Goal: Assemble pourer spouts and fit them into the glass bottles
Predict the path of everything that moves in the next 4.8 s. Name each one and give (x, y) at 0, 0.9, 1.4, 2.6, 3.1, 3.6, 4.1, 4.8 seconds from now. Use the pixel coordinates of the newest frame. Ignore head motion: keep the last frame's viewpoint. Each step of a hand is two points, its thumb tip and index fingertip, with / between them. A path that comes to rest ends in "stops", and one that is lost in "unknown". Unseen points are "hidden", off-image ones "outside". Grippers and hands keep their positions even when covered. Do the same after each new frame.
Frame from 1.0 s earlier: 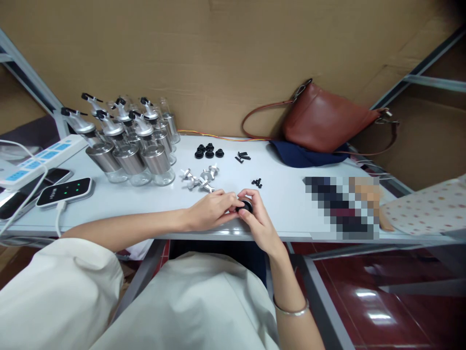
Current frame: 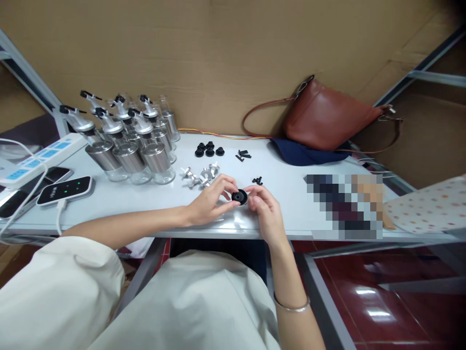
right hand: (250, 195)/(243, 191) (238, 204)/(235, 196) (237, 209)/(236, 201) (235, 206)/(248, 201) (239, 199)/(243, 195) (247, 160)/(248, 160) (243, 160)/(245, 161) (254, 187)/(256, 190)

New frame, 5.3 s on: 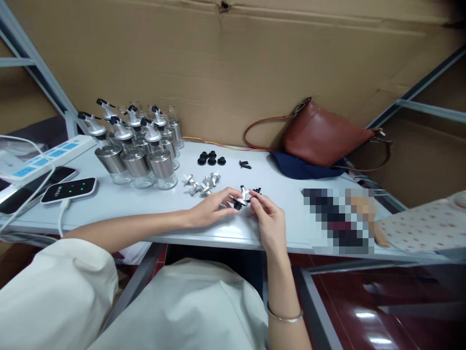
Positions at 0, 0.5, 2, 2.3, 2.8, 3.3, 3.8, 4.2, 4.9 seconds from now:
silver pourer spout with black stopper: (241, 200) (244, 210) (242, 205) (240, 201) (239, 200) (240, 201) (252, 202) (246, 203) (244, 203)
black spout lever cap: (249, 199) (255, 206) (247, 193) (243, 190) (240, 188) (241, 189) (244, 196) (239, 198) (239, 197)
left hand: (238, 212)/(243, 200) (240, 222)/(246, 213) (239, 216)/(245, 205) (237, 213)/(241, 203) (240, 214)/(237, 200) (239, 216)/(238, 204) (158, 130)/(165, 119) (152, 97)/(158, 97) (166, 119)/(164, 124)
right hand: (250, 198)/(247, 191) (257, 197)/(259, 198) (250, 201)/(247, 193) (236, 212)/(245, 190) (239, 210)/(249, 200) (241, 211)/(246, 198) (256, 202)/(248, 202) (247, 201)/(243, 204) (246, 201)/(241, 204)

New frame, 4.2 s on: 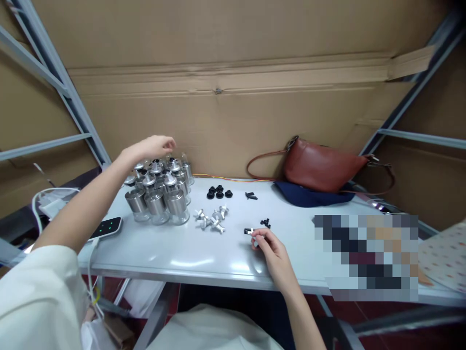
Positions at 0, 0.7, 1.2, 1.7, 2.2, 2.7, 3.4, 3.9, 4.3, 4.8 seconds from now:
glass bottle with steel sleeve: hidden hidden hidden (176, 166) (149, 101) (159, 249) (174, 216) stops
glass bottle with steel sleeve: hidden hidden hidden (162, 164) (118, 107) (130, 250) (153, 214) (153, 208) stops
left hand: (172, 151)/(175, 150) (181, 165)/(179, 167) (185, 172)/(175, 177) (182, 154)/(173, 158) (132, 68)/(119, 79) (164, 232)/(142, 244) (178, 205)/(170, 205) (150, 149)/(150, 151) (140, 159)/(145, 161) (136, 153)/(135, 155)

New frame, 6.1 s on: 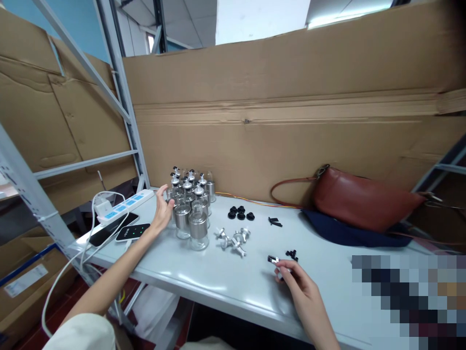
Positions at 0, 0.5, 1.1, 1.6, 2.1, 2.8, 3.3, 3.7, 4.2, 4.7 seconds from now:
silver pourer spout with black stopper: (278, 266) (278, 266) (278, 267) (285, 269) (313, 294) (329, 245) (281, 232) (284, 233) (283, 238) (282, 243)
black spout lever cap: (272, 259) (271, 258) (271, 259) (276, 259) (303, 295) (327, 226) (277, 220) (283, 218) (285, 224) (284, 231)
glass bottle with steel sleeve: (198, 227) (197, 221) (196, 215) (196, 220) (228, 245) (275, 266) (276, 260) (277, 263) (276, 267) (274, 268)
glass bottle with steel sleeve: (183, 219) (181, 210) (179, 208) (186, 212) stops
left hand: (173, 201)/(167, 187) (202, 226)/(202, 210) (199, 218)/(196, 203) (198, 202)/(192, 194) (223, 222)/(215, 215) (284, 254)/(270, 226) (291, 267)/(274, 226) (285, 280)/(277, 225) (287, 278)/(279, 231) (285, 281)/(275, 236)
right hand: (279, 265)/(276, 267) (280, 266)/(275, 268) (279, 266)/(275, 267) (288, 262)/(281, 274) (330, 271)/(316, 303) (354, 250)/(329, 254) (290, 239)/(280, 239) (270, 255)/(282, 235) (269, 254)/(282, 241) (272, 256)/(280, 246)

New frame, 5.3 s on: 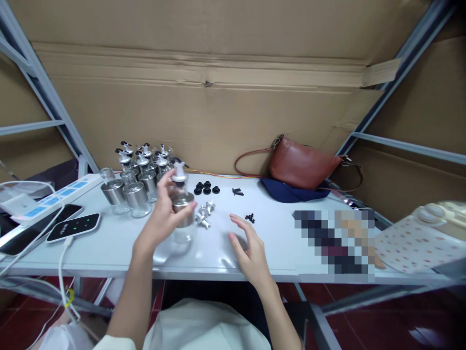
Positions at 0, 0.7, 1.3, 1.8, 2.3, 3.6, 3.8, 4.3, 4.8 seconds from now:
silver pourer spout with black stopper: (179, 175) (155, 172) (150, 170) stops
black spout lever cap: (175, 161) (151, 163) (146, 162) stops
glass bottle with steel sleeve: (183, 210) (162, 195) (157, 195) stops
silver pourer spout: hidden (205, 223) (204, 223) (220, 233) (225, 237) (223, 232) (223, 231) (224, 231) (227, 232)
small black spout tip: hidden hidden hidden hidden hidden (253, 221) (253, 221) (246, 222) (236, 224)
left hand: (194, 203)/(175, 171) (170, 192)/(153, 169) (204, 221)/(203, 215) (219, 230)/(212, 235) (226, 231)/(223, 249) (228, 247)/(234, 240) (227, 245)/(233, 240) (227, 244)/(231, 230) (229, 246)/(230, 223)
right hand: (232, 235)/(230, 219) (220, 242)/(237, 256) (221, 241)/(238, 256) (230, 236)/(229, 236) (224, 232)/(229, 240) (258, 224)/(258, 221) (252, 224)/(253, 221) (234, 223)/(234, 223) (237, 223)/(237, 223)

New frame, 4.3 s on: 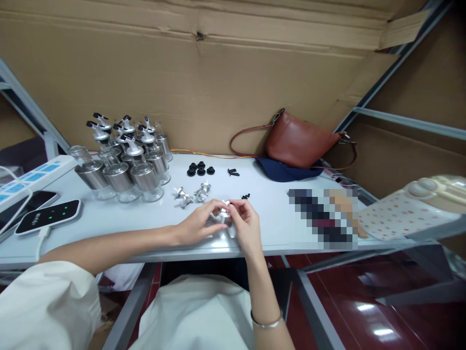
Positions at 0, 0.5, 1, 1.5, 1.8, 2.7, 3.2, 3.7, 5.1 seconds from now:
silver pourer spout: (222, 213) (225, 213) (225, 215) (225, 215) (225, 216) (220, 216) (219, 215) (222, 209) (234, 208)
small black spout tip: (243, 203) (234, 206) (233, 206) (232, 206) (230, 206) (220, 207) (220, 208) (221, 199) hidden
left hand: (226, 226)/(229, 211) (227, 228)/(228, 204) (229, 232)/(226, 208) (228, 232)/(229, 206) (228, 233)/(231, 206) (231, 238)/(221, 209) (229, 228)/(221, 210) (228, 224)/(224, 202) (203, 165)/(206, 168)
right hand: (233, 204)/(232, 204) (236, 205)/(235, 204) (234, 207)/(230, 202) (233, 207)/(230, 202) (233, 208)/(229, 203) (225, 209)/(225, 211) (225, 209)/(223, 209) (220, 215)/(224, 209) (228, 212)/(237, 204)

